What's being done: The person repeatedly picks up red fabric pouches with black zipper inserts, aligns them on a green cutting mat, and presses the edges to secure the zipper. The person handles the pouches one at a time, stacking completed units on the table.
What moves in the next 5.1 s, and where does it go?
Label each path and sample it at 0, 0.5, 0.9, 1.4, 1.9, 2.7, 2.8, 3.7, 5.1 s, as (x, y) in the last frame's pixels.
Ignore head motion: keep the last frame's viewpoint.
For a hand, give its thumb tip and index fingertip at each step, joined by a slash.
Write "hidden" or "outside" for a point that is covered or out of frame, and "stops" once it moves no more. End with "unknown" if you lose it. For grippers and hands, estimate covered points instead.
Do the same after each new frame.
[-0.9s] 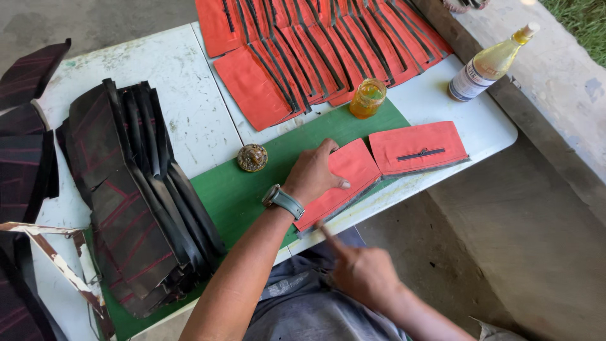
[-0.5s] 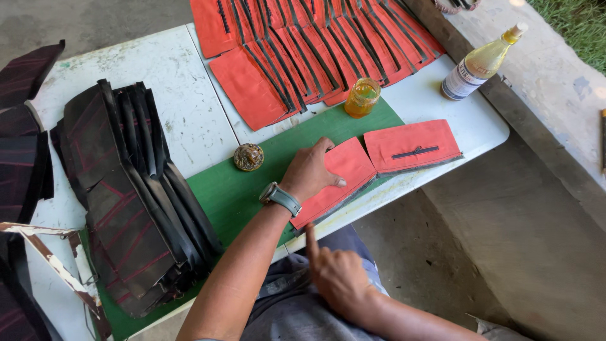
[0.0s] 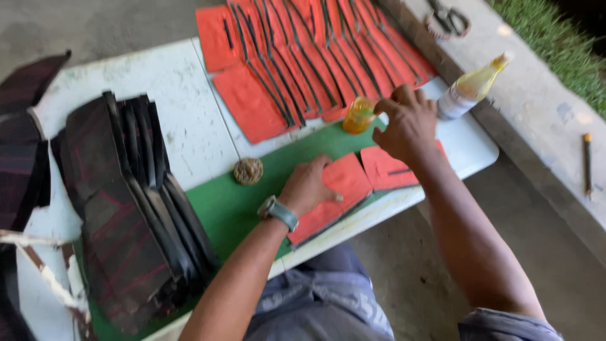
red fabric pouch with black zipper: (365, 173) (362, 178) (367, 179) (365, 181) (364, 180) (325, 190) (328, 189) (336, 188) (335, 188)
left hand: (341, 201)/(327, 164) (340, 203)/(327, 168) (338, 201)/(335, 165) (338, 201)/(333, 164) (336, 200)/(332, 165) (303, 218)/(299, 175) (305, 217)/(302, 176) (308, 213)/(309, 172) (309, 213)/(308, 174)
right hand: (378, 134)/(377, 117) (371, 130)/(371, 114) (370, 266)/(371, 203) (328, 289)/(320, 229) (333, 268)/(318, 229) (367, 142)/(355, 115) (368, 144)/(357, 119) (436, 196)/(431, 137) (407, 211)/(394, 169)

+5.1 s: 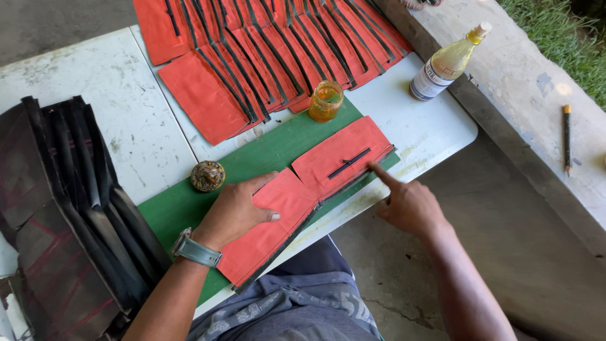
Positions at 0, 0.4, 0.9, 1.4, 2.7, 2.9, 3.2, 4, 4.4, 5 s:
right hand: (386, 206)/(371, 161) (397, 188)/(388, 146) (358, 224)/(347, 186) (342, 223)/(332, 197) (342, 118)/(338, 101) (334, 118)/(330, 103) (382, 152)/(386, 94) (342, 252)/(337, 187) (332, 255)/(323, 195) (339, 247)/(321, 210)

